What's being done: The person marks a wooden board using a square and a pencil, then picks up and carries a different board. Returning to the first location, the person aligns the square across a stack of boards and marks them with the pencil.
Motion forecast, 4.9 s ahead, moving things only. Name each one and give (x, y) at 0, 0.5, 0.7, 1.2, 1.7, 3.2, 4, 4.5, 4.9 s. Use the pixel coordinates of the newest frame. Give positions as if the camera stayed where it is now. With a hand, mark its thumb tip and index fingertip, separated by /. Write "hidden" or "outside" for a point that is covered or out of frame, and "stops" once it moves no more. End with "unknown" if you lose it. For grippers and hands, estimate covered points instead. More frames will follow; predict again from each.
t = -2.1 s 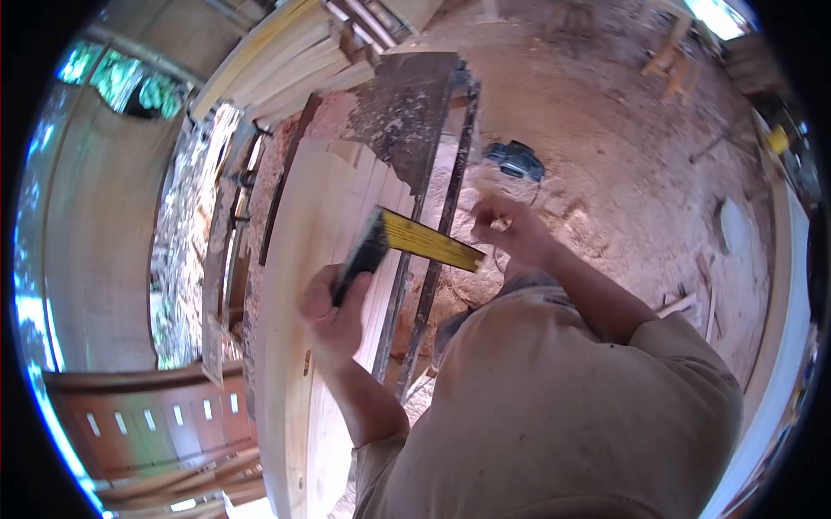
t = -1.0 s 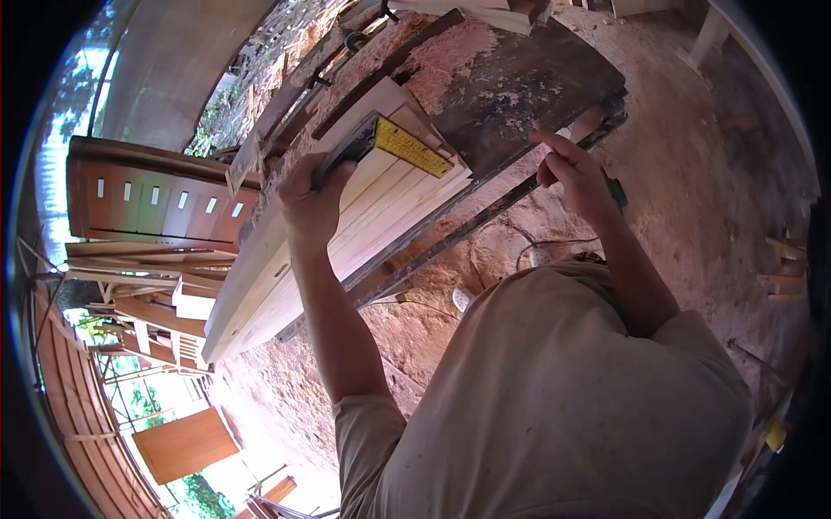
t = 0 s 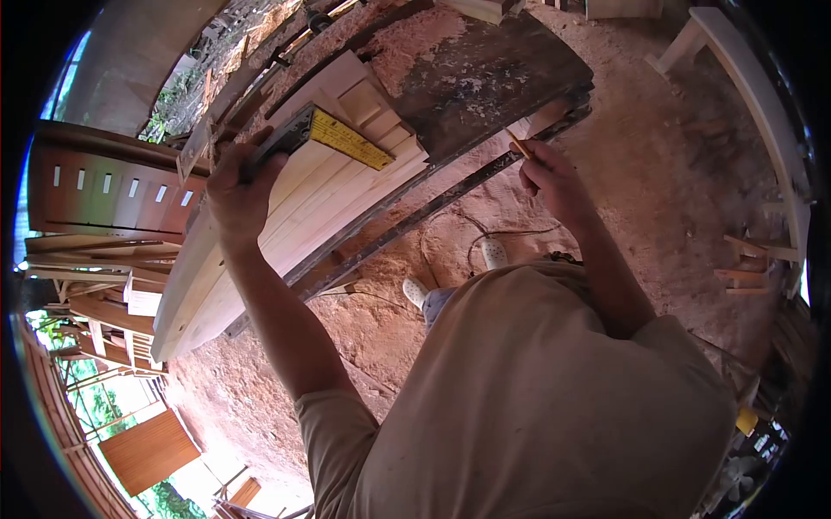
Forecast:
try square with yellow blade and black handle: (338, 135) (338, 132) (339, 131) (340, 131) (336, 130) (332, 129) (352, 117) stops
yellow pencil: (519, 145) (459, 151) (413, 148) (385, 148) (382, 143) (381, 142) (425, 122) (428, 127) (433, 123)
left hand: (280, 153)/(269, 146) (284, 150)/(268, 140) (284, 149)/(268, 141) (286, 149)/(269, 144) (284, 151)/(264, 144) (282, 152)/(261, 144) (295, 137)/(279, 135) (299, 132)/(281, 125) (298, 134)/(285, 126)
right hand: (527, 158)/(512, 145) (468, 163)/(451, 155) (424, 158)/(406, 151) (393, 158)/(389, 153) (394, 155)/(388, 151) (397, 152)/(388, 138) (435, 137)/(424, 128) (439, 139)/(428, 136) (440, 136)/(432, 131)

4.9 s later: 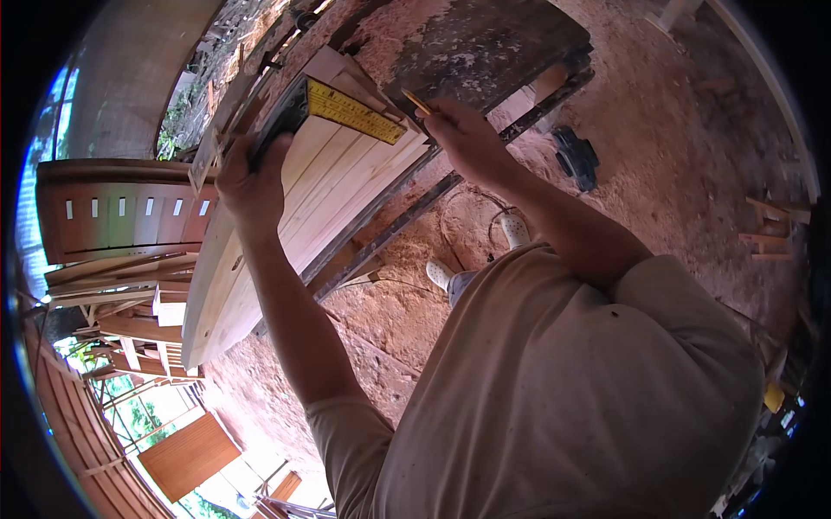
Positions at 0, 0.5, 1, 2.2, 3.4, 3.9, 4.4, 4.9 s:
try square with yellow blade and black handle: (339, 108) (339, 105) (340, 105) (342, 103) (344, 101) (345, 105) (348, 104) (453, 201)
yellow pencil: (418, 103) (411, 106) (403, 110) (388, 113) (389, 110) (395, 116) (400, 118) (484, 154)
left hand: (283, 134)/(270, 129) (286, 134)/(267, 128) (283, 131)/(269, 129) (286, 129)/(269, 126) (288, 128)/(270, 132) (287, 127)/(269, 132) (287, 128)/(272, 132) (392, 231)/(390, 233)
right hand: (426, 114)/(419, 111) (424, 119)/(419, 118) (418, 121)/(416, 126) (401, 123)/(397, 125) (407, 121)/(399, 119) (406, 118)/(398, 115) (407, 121)/(400, 112) (489, 193)/(479, 178)

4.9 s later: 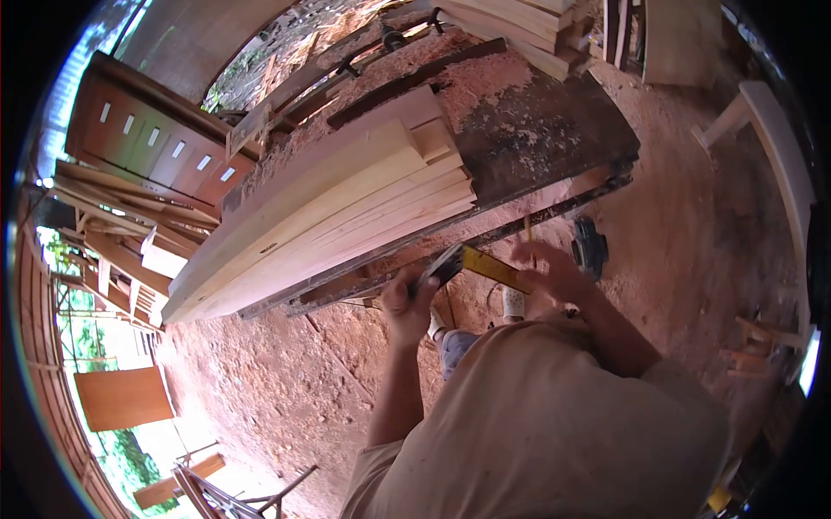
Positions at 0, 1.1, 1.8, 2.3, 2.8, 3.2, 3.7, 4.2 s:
try square with yellow blade and black handle: (483, 263) (533, 178) stops
yellow pencil: (528, 234) hidden (205, 225) (195, 290) (193, 341) (195, 374) (228, 374) hidden
left hand: (431, 275)/(429, 276) (250, 383)/(252, 385) (276, 388)/(280, 385) (308, 401)/(316, 405) (271, 412)/(275, 410) (259, 389)/(264, 388) (287, 380)/(292, 379) (326, 346)/(329, 341)
right hand: (522, 268)/(516, 252) (519, 114)/(532, 118) (234, 258)/(212, 232) (231, 262)/(212, 230) (189, 295)/(182, 272) (196, 383)/(195, 373) (227, 385)/(228, 373) (306, 297)/(305, 265)

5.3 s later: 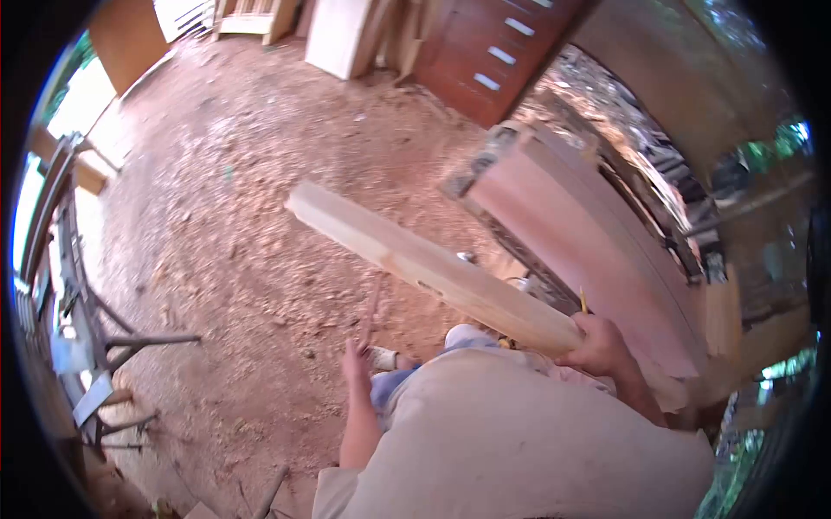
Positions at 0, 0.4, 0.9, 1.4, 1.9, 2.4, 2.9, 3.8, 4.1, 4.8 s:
yellow pencil: (584, 302) (383, 228) (179, 129) hidden hidden hidden hidden hidden hidden hidden
curved wooden board with mortise slots: (487, 298) (353, 286) (199, 182) (102, 199) (104, 196) (78, 191) (52, 193) hidden hidden hidden
left hand: (346, 339)/(364, 341) (230, 335)/(237, 307) (123, 267)/(132, 244) (81, 208)/(89, 192) (60, 203)/(68, 195) (53, 193)/(57, 196) (43, 187)/(46, 198) (201, 130)/(205, 135) (220, 152)/(220, 159) (419, 222)/(417, 219)
right hand: (562, 360)/(573, 332) (395, 288)/(402, 254) (186, 154)/(195, 140) (158, 109)/(168, 110) (183, 85)/(183, 94) (130, 100)/(129, 105) (79, 119)/(83, 125) (183, 298)/(180, 296) (175, 305)/(175, 300) (254, 367)/(254, 360)

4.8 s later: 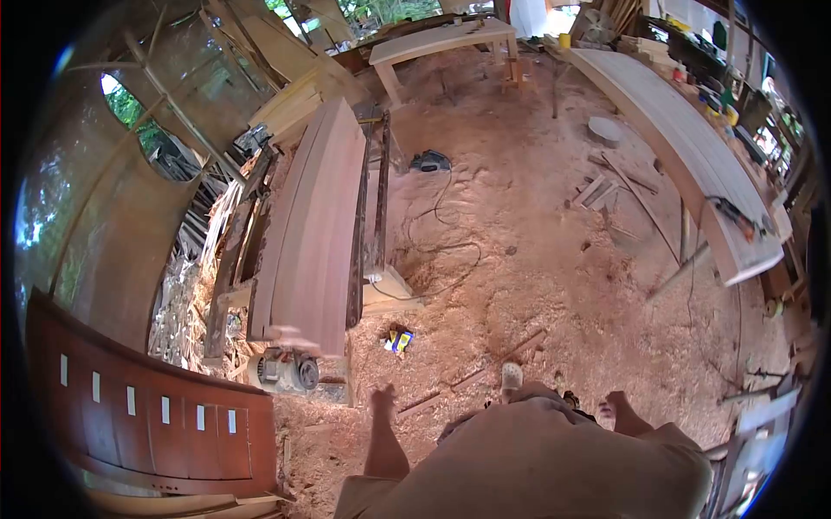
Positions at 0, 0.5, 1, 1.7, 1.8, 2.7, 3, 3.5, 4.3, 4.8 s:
try square with yellow blade and black handle: (370, 121) (370, 121) (370, 121) (359, 127) (356, 114) (325, 100) (329, 112) stops
left hand: (392, 383)/(391, 387) (440, 333)/(444, 334) (408, 202)/(407, 211) (404, 168)/(408, 179) (393, 144)/(392, 152) (352, 98)/(347, 103) (356, 109)/(350, 114) (349, 105)/(339, 107) stops
right hand: (605, 390)/(601, 395) (507, 244)/(506, 249) (418, 144)/(419, 147) (375, 134)/(379, 135) (371, 117)/(373, 122) (369, 79)/(365, 84) (358, 100)/(357, 104) (348, 102)/(350, 106) (366, 84)/(372, 90) (362, 86)/(363, 91)

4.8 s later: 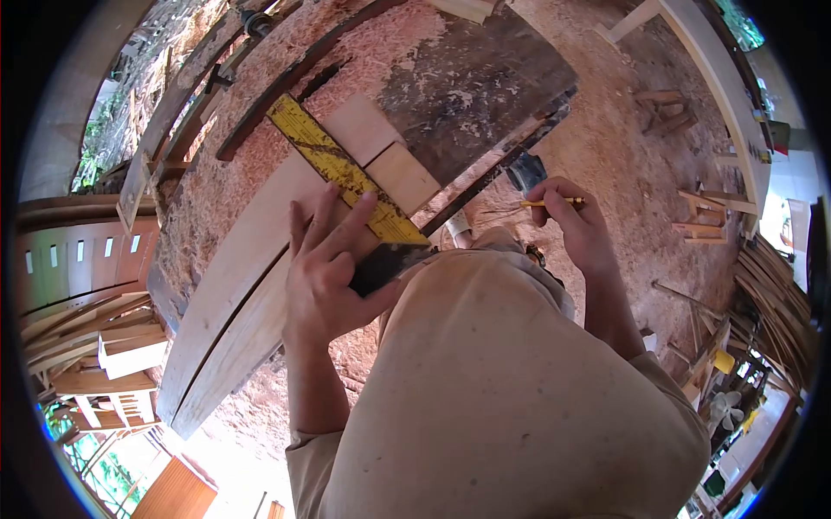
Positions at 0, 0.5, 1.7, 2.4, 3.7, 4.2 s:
try square with yellow blade and black handle: (357, 182) (351, 184) (347, 190) hidden (402, 165) (403, 162)
yellow pencil: (551, 202) (517, 204) (403, 182) (449, 203) (457, 196) (446, 191)
right hand: (547, 190)/(530, 197) (511, 202)/(492, 198) (394, 186)/(382, 169) (431, 208)/(428, 197) (442, 206)/(427, 206) (464, 180)/(456, 190)

